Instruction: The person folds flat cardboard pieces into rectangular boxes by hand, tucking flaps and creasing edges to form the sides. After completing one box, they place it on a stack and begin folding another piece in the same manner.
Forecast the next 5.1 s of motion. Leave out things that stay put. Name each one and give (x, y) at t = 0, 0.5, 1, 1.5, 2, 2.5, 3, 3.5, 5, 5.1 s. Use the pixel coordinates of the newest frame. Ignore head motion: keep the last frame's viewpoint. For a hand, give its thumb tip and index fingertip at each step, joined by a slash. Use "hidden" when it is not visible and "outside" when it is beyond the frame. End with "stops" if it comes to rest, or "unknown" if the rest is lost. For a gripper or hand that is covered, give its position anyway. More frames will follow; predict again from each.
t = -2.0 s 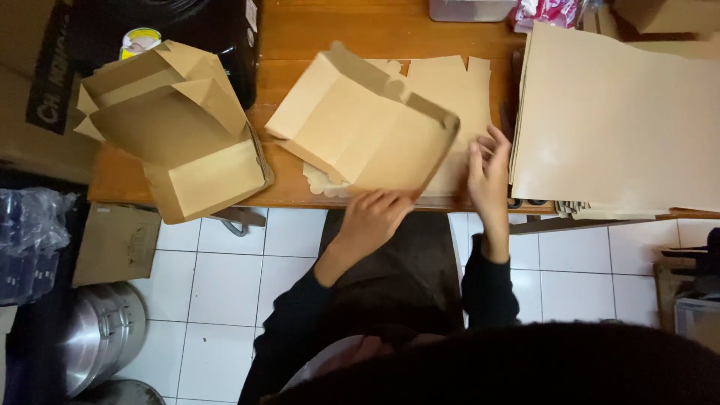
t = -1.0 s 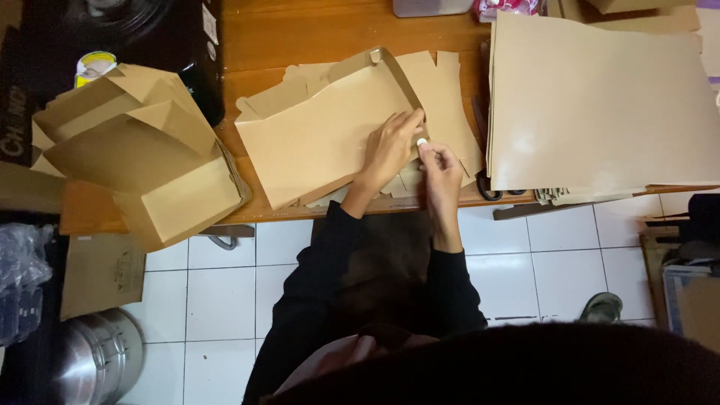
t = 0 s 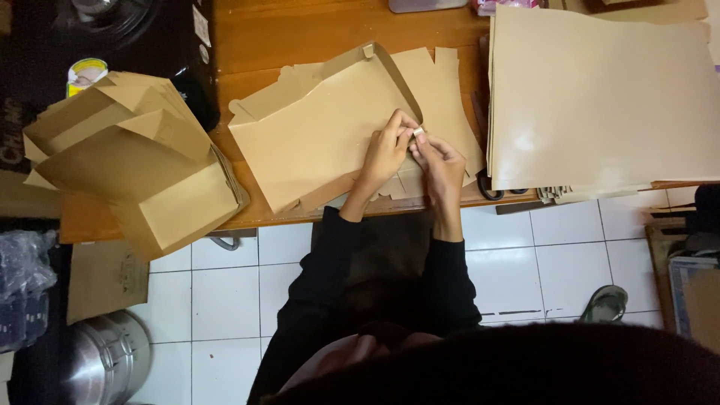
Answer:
partly folded brown cardboard box: (326, 127) (329, 128) (326, 131) (323, 134) (326, 132) (329, 130) (338, 116) (365, 91) (341, 109) (358, 98)
left hand: (410, 131)/(416, 126) (414, 137)/(423, 129) (411, 147)/(422, 136) (400, 154)/(409, 145) (412, 155)/(408, 151) (426, 152)/(418, 141) (328, 173)/(332, 168) (360, 172)/(370, 159) (382, 180)/(375, 180) (387, 178)/(380, 176)
right hand: (418, 134)/(421, 133) (420, 133)/(425, 131) (418, 138)/(422, 134) (415, 150)/(417, 149) (416, 155)/(421, 151) (424, 175)/(421, 175) (374, 177)/(361, 173) (386, 155)/(403, 128) (405, 153)/(408, 128) (404, 148)/(413, 122)

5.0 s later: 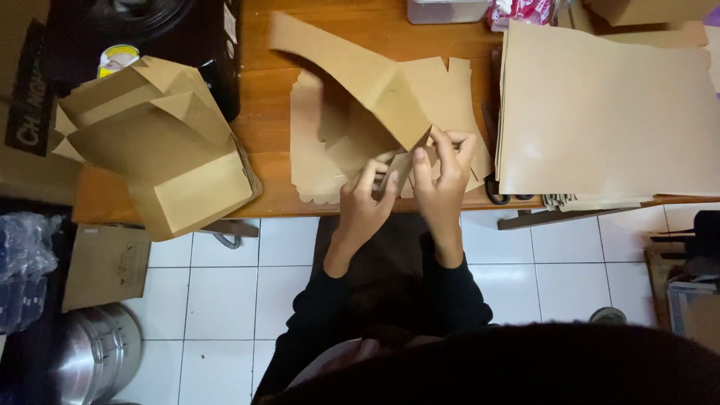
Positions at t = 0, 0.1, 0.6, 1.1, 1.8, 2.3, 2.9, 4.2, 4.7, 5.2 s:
partly folded brown cardboard box: (362, 104) (378, 96) (377, 95) (339, 118) (353, 123) (356, 130) (336, 116) (339, 121) (331, 138) (360, 137)
left hand: (396, 174)/(389, 174) (400, 173)/(394, 172) (393, 161)/(386, 163) (385, 161)/(384, 148) (387, 174)/(384, 161) (389, 171)/(387, 150) (377, 164)/(375, 147) (386, 159)/(385, 150) (397, 146)/(386, 127) (377, 240)/(396, 191)
right hand: (420, 149)/(424, 125) (419, 145)/(428, 121) (427, 135)/(430, 120) (412, 162)/(408, 127) (405, 154)/(423, 141) (403, 157)/(416, 127) (395, 195)/(408, 188) (388, 180)/(409, 185) (372, 187)/(414, 150) (435, 116)/(436, 118)

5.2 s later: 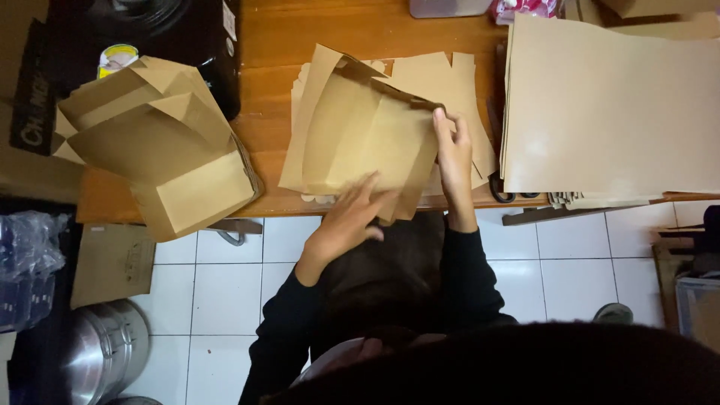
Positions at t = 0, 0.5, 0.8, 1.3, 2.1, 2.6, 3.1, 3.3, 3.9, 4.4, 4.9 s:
partly folded brown cardboard box: (362, 135) (342, 135) (339, 143) (348, 143) (349, 139) (347, 139) (349, 140) (346, 141) (357, 105) (359, 102) (365, 97)
left hand: (380, 240)/(399, 190) (387, 185)/(393, 178) (388, 168)/(385, 158) (385, 164)/(382, 154) (385, 165)/(378, 162) (384, 163)/(378, 161) (389, 168)/(390, 157) (389, 168)/(393, 158) (359, 158)/(353, 147) (359, 160)/(348, 149) (363, 167)/(351, 159)
right hand: (439, 113)/(440, 115) (399, 170)/(406, 152) (403, 174)/(415, 140) (400, 156)/(442, 132) (409, 155)/(435, 134) (402, 152)/(437, 134) (398, 154)/(407, 140) (393, 156)/(403, 154) (385, 179)/(403, 176) (390, 177)/(400, 168) (396, 163)/(411, 168)

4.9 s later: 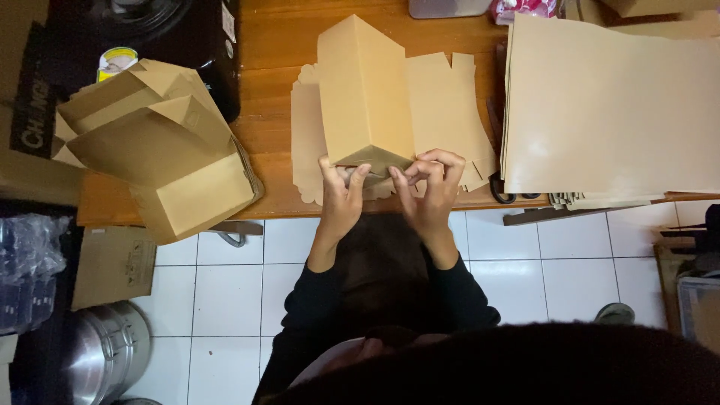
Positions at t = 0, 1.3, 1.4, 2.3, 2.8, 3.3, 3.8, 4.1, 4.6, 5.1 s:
partly folded brown cardboard box: (364, 99) (378, 148) (387, 146) (390, 141) (372, 127) (374, 129) (373, 129) (371, 133) (368, 143) (368, 140)
left hand: (363, 169)/(351, 160) (393, 203)/(421, 202) (384, 207)/(410, 210) (338, 88)/(333, 58) (305, 60)/(327, 48) (315, 68)/(322, 45) (321, 94)/(340, 66) (307, 64)/(332, 52) (335, 74)/(338, 73) (339, 74)/(339, 81)
right hand: (396, 165)/(411, 170) (510, 166)/(473, 119) (452, 146)/(463, 111) (485, 79)/(477, 40) (430, 42)/(403, 40) (414, 64)/(414, 69) (427, 87)/(412, 44) (435, 54)/(415, 34) (408, 77)/(399, 66) (395, 83)/(404, 57)

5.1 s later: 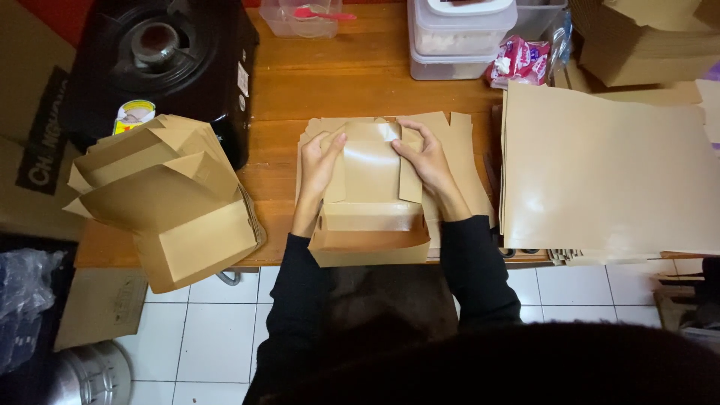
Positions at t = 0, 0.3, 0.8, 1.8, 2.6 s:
partly folded brown cardboard box: (370, 194) (372, 195) (373, 201) (370, 171) (386, 174)
left hand: (344, 132)/(344, 138) (341, 136)/(341, 140) (341, 137)/(346, 139) (328, 136)/(329, 129) (346, 138)/(349, 138)
right hand: (397, 141)/(405, 118) (418, 122)/(403, 127) (406, 132)/(402, 132) (419, 142)/(422, 111) (427, 125)/(433, 110)

